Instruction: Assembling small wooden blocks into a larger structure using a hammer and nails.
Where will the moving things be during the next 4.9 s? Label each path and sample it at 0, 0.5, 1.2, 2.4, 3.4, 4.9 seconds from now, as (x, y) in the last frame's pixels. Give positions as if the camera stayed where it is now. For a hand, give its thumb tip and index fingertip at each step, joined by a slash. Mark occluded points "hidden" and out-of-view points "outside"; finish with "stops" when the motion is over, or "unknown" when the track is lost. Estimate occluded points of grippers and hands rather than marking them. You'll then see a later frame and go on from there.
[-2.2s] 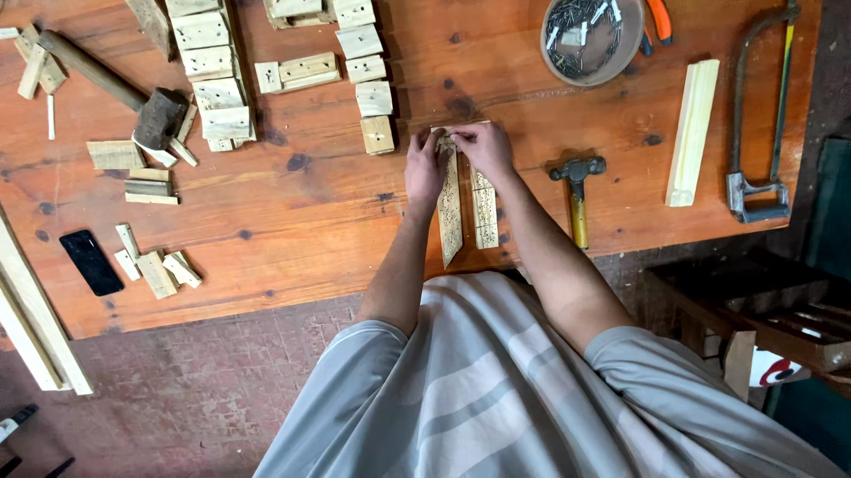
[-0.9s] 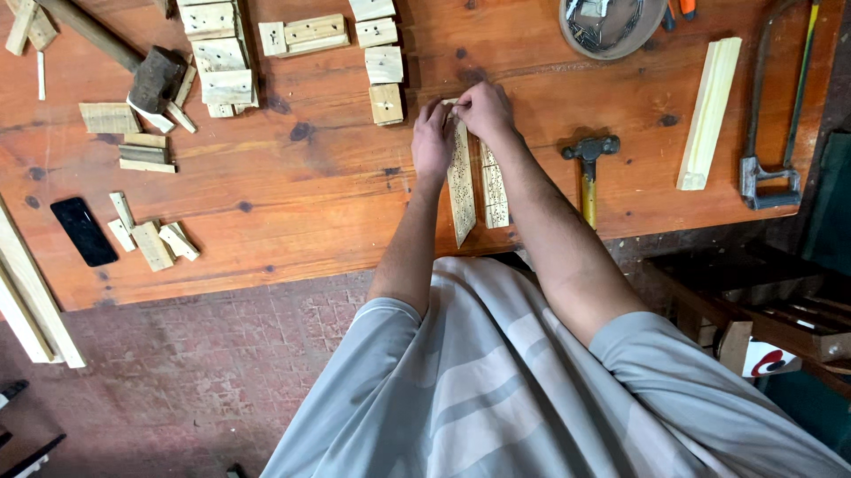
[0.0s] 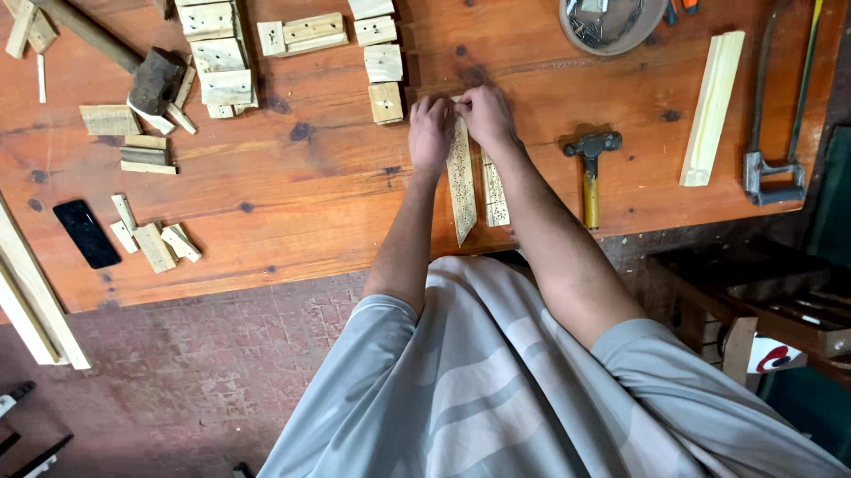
yellow-handled ball-peen hammer: (590, 171) (590, 171) (558, 150) (492, 132) (504, 123) (480, 131)
left hand: (456, 113)/(453, 106) (456, 115)/(456, 113) (456, 108)/(459, 108) (459, 113)/(455, 98) (463, 149)/(440, 125) (455, 117)/(455, 109)
right hand: (458, 108)/(459, 110) (528, 146)/(538, 144) (540, 169)/(552, 175) (493, 157)/(499, 166) (503, 143)/(511, 151) (487, 154)/(498, 155)

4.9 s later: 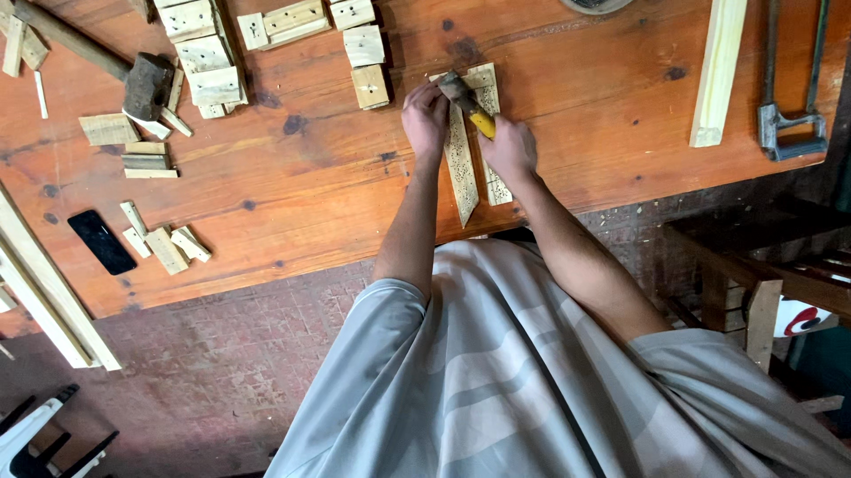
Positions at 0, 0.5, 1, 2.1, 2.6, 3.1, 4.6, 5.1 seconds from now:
yellow-handled ball-peen hammer: (471, 108) (474, 106) (476, 110) (489, 85) (484, 97) (591, 117) (579, 129) (579, 129)
left hand: (445, 95)/(445, 87) (446, 94)/(448, 92) (446, 100)/(436, 87) (467, 151)/(445, 129) (464, 146)/(439, 120) (453, 113)/(450, 90) (473, 117)/(461, 87) (461, 105)/(469, 78)
right hand: (480, 131)/(493, 131) (478, 128)/(493, 131) (480, 132)/(491, 135) (492, 113)/(498, 109) (490, 122)/(497, 123) (576, 141)/(585, 151) (486, 103)/(500, 94) (522, 91)/(540, 87)

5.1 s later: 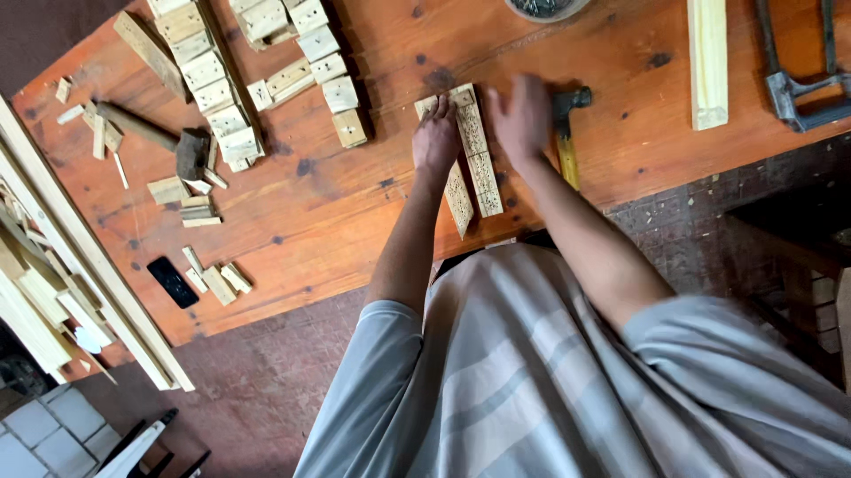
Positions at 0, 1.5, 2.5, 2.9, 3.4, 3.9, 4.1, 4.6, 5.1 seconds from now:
yellow-handled ball-peen hammer: (564, 133) (486, 124) (584, 117) (578, 121) (578, 127) stops
short drilled wooden crosspiece: (237, 278) (237, 278) (237, 278) (237, 278) (237, 278) (237, 278) (237, 278) (263, 255) (461, 199)
left hand: (447, 127)/(452, 101) (438, 134)/(456, 106) (459, 189)/(446, 157) (443, 274)/(439, 265) (430, 282)/(431, 277) (277, 290)/(267, 288) (259, 275)/(243, 280) (287, 256)/(277, 256) (457, 192)/(453, 187)
right hand: (499, 105)/(516, 99) (501, 139)/(513, 138) (576, 148)/(601, 138) (570, 156)/(593, 133) (572, 165)/(584, 161) (539, 212)/(552, 213) (537, 228)/(547, 228) (490, 220)/(497, 216) (471, 217)/(468, 196)

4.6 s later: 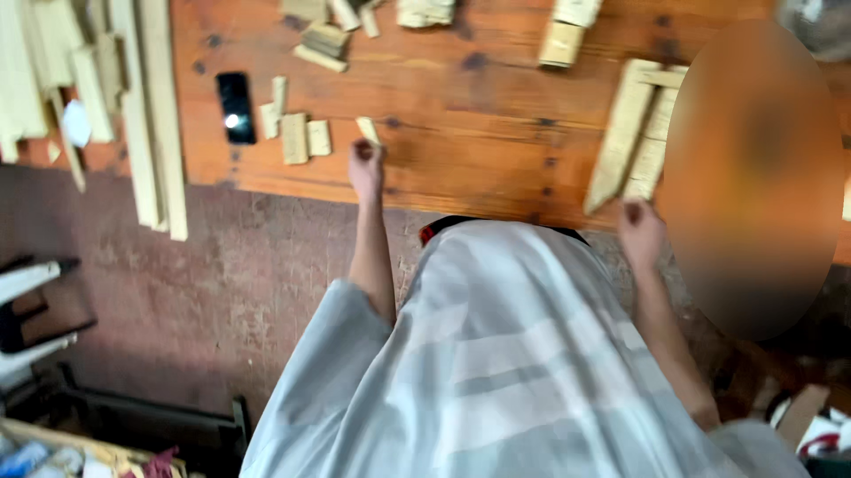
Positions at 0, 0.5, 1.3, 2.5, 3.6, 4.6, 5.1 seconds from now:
short drilled wooden crosspiece: (368, 133) (633, 171) (652, 98) (640, 103) (637, 101) stops
left hand: (384, 149)/(370, 144) (604, 167)/(594, 161) (625, 122)/(613, 99) (612, 128)/(615, 98) (614, 111)/(617, 98) (660, 135)/(662, 100) (662, 134)/(665, 99)
right hand: (618, 207)/(622, 208) (634, 193)/(645, 171) (655, 117)/(660, 99) (654, 120)/(660, 108) (659, 110)/(668, 104) unknown

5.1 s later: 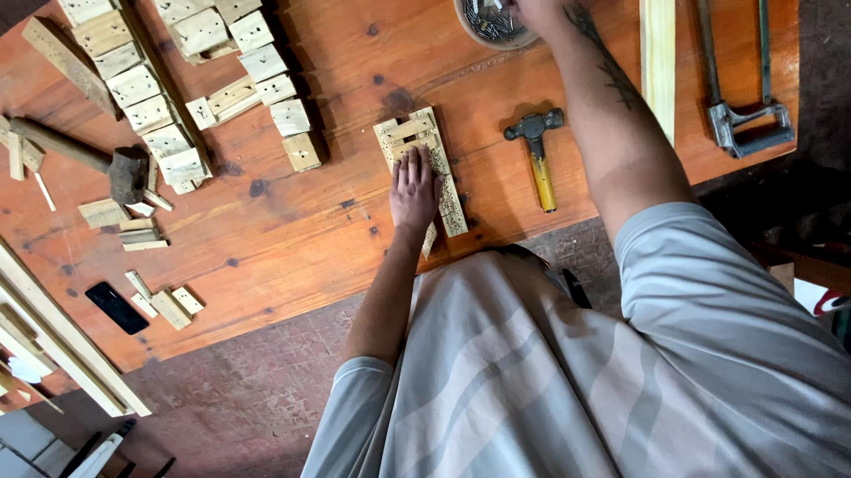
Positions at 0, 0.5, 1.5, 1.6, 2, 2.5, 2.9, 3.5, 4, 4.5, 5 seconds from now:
yellow-handled ball-peen hammer: (537, 153) (537, 153) (537, 153) (537, 153) (537, 153) (537, 153) (537, 153) (534, 154) (542, 128) (470, 167) (465, 157)
left hand: (441, 176)/(423, 148) (443, 181)/(420, 154) (441, 184)/(417, 155) (441, 184)/(418, 154) (441, 182)/(420, 155) (441, 182)/(421, 155) (439, 183)/(421, 158) (439, 182)/(422, 157) (420, 186)/(405, 159) (407, 186)/(404, 154) (403, 189)/(405, 153)
right hand: (515, 20)/(520, 21) (518, 4)/(527, 3) (434, 148)/(431, 148) (434, 148)/(432, 148) (424, 149)/(421, 147) (426, 148)/(428, 146) (422, 150)/(425, 148) (516, 174)/(548, 165) (527, 158)/(539, 172) (468, 173)/(482, 182) (469, 170)/(477, 176)

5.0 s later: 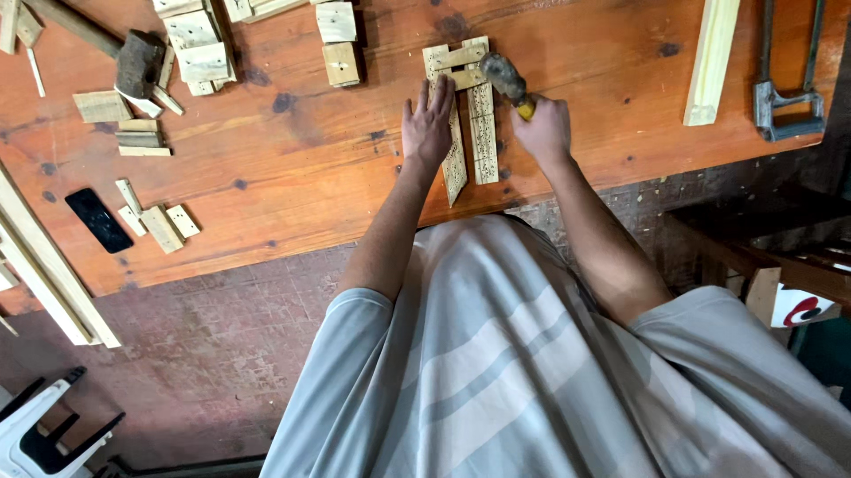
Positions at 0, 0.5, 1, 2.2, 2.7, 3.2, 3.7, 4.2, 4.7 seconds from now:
yellow-handled ball-peen hammer: (515, 93) (537, 74) (600, 106) (607, 96) stops
small metal nail: hidden hidden hidden hidden hidden (465, 83) (454, 65) stops
left hand: (442, 122)/(452, 80) (452, 111)/(457, 75) (464, 106)/(470, 89) (467, 73)/(469, 69) (461, 87)/(473, 62) (451, 93)/(444, 64) (451, 87)/(446, 64) (451, 85)/(448, 68) (448, 81)/(446, 63)
right hand: (516, 107)/(523, 116) (523, 94)/(532, 107) (583, 130)/(601, 132) unknown

